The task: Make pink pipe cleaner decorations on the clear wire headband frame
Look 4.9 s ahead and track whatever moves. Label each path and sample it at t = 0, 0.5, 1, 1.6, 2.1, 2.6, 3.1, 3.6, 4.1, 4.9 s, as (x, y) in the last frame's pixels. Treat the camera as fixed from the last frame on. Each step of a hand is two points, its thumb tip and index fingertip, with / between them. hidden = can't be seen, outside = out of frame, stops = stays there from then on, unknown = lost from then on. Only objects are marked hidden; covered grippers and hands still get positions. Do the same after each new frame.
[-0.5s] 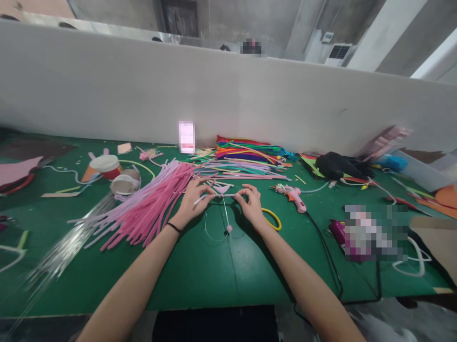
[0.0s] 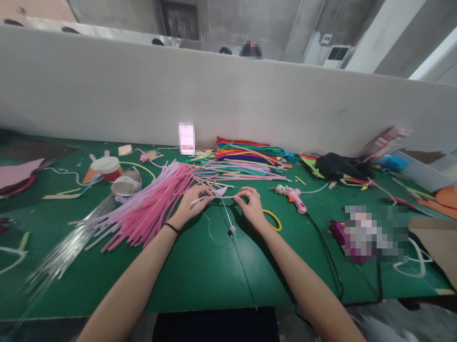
clear wire frame wrapped with pink pipe cleaner: (222, 199) (226, 204) (226, 205) (226, 206) (223, 202) (226, 205) stops
left hand: (212, 197)/(212, 199) (219, 203)/(219, 203) (220, 205)/(220, 207) (220, 203)/(220, 204) (215, 198)/(214, 196) (215, 207)/(220, 197) (228, 210)/(227, 207) (228, 211)/(226, 209) (229, 210)/(227, 211) (235, 204)/(226, 211)
right hand: (235, 197)/(236, 198) (228, 205)/(229, 204) (230, 204)/(228, 203) (229, 204)/(226, 199) (229, 203)/(231, 192) (232, 200)/(233, 195) (230, 204)/(231, 198) (231, 200)/(231, 203) (230, 201)/(231, 202) (234, 197)/(233, 199)

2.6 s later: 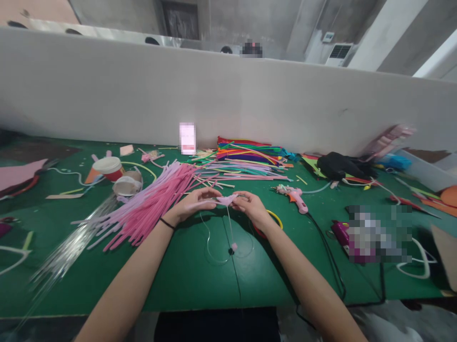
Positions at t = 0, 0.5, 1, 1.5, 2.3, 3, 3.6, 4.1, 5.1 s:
left hand: (215, 207)/(221, 197) (229, 210)/(227, 207) (229, 211)/(226, 208) (229, 210)/(228, 210) (236, 203)/(227, 210) (236, 198)/(231, 209) (237, 199)/(231, 208) stops

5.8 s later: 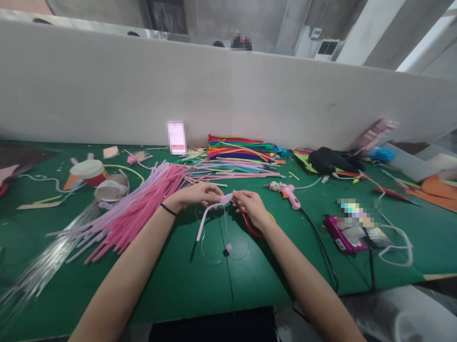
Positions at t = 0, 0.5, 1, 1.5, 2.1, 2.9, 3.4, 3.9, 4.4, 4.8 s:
clear wire frame wrapped with pink pipe cleaner: (225, 202) (226, 197) (232, 189) (231, 189) (229, 191) (228, 191) (231, 184) (224, 186) (218, 186) (225, 185)
left hand: (225, 200)/(224, 201) (218, 198)/(222, 191) (219, 173)/(219, 175) (213, 192)/(210, 194) (213, 191)/(215, 189) (222, 212)/(221, 211) (212, 187)/(212, 188) (207, 177)/(205, 179) (215, 176)/(218, 177) (225, 179)/(226, 180)
right hand: (233, 192)/(232, 198) (235, 191)/(235, 196) (243, 186)/(242, 189) (242, 185)/(242, 190) (241, 186)/(240, 192) (240, 188)/(239, 192) (242, 186)/(242, 190) (235, 191)/(233, 197) (228, 196)/(224, 201) (233, 192)/(228, 197)

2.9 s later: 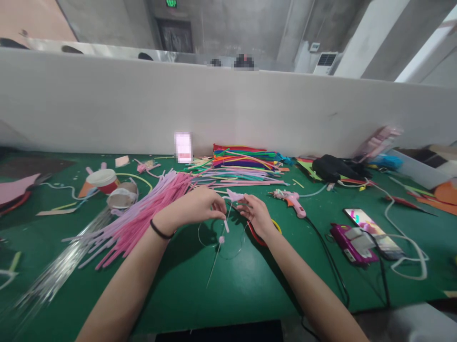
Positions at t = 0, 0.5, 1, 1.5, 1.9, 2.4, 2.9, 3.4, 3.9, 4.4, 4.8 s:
clear wire frame wrapped with pink pipe cleaner: (233, 199) (236, 192) (229, 193) (224, 194) (230, 193) (240, 212) (245, 216) (255, 201) (292, 190) (269, 190) (249, 187)
left hand: (227, 219)/(227, 218) (217, 195)/(218, 195) (212, 185)/(211, 186) (221, 184)/(223, 184) (230, 187)/(231, 188) (245, 207)/(239, 217) (249, 211)/(240, 219) (235, 185)/(234, 188) (257, 210)/(238, 234) (254, 211)/(254, 188) (221, 168)/(242, 175)
right hand: (244, 195)/(244, 199) (247, 193)/(246, 197) (240, 198)/(239, 204) (233, 204)/(230, 209) (238, 200)/(234, 205) (249, 194)/(241, 198) (250, 194)/(246, 199) (257, 191)/(260, 191) (291, 177)/(293, 180) (277, 181)/(278, 184) (259, 188)/(260, 190)

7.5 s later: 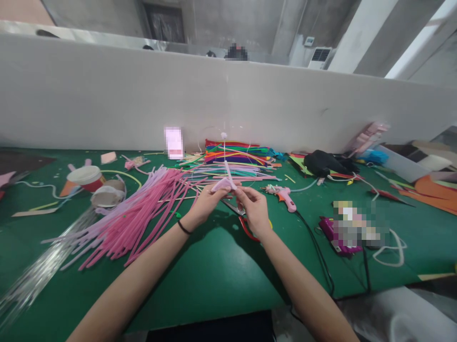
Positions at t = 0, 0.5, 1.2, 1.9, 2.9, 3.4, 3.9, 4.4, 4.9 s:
clear wire frame wrapped with pink pipe cleaner: (224, 183) (226, 186) (203, 191) (184, 188) (190, 189) (196, 193) (199, 190) (201, 189) (202, 187)
scissors with red and yellow handles: (245, 219) (245, 219) (245, 219) (239, 207) (235, 208) (227, 211) stops
left hand: (232, 190)/(239, 187) (236, 190)/(238, 189) (213, 193)/(216, 194) (194, 191)/(193, 188) (199, 194)/(199, 194) (205, 198)/(205, 199) (202, 195)/(198, 182) (203, 201)/(202, 189) (205, 201)/(201, 190)
right hand: (236, 190)/(234, 190) (240, 189)/(237, 190) (231, 207)/(231, 203) (238, 214)/(238, 200) (234, 210)/(238, 200) (226, 215)/(231, 204) (224, 218)/(228, 206) stops

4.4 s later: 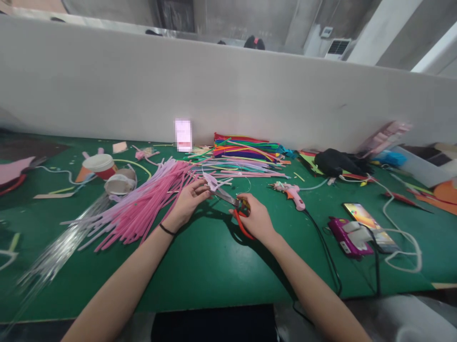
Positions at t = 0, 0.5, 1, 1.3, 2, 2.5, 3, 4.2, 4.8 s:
clear wire frame wrapped with pink pipe cleaner: (211, 181) (211, 180) (211, 180) (210, 180) (211, 179) (209, 177) (199, 176) (193, 179) (200, 176)
scissors with red and yellow handles: (237, 206) (237, 206) (236, 207) (236, 209) (232, 209) (234, 209) (250, 199) (233, 210) (235, 209)
left hand: (212, 193)/(211, 181) (214, 194)/(210, 182) (214, 192)/(210, 182) (214, 192)/(211, 183) (214, 192)/(209, 181) (212, 189)/(208, 180) (200, 182)/(197, 178) (192, 186)/(189, 179) (199, 187)/(199, 178)
right hand: (233, 211)/(236, 198) (232, 212)/(236, 198) (229, 214)/(233, 203) (229, 214)/(233, 207) (227, 211)/(233, 209) (227, 208)/(236, 208) (244, 197)/(253, 196) (239, 216)/(232, 204) (238, 202)/(237, 195)

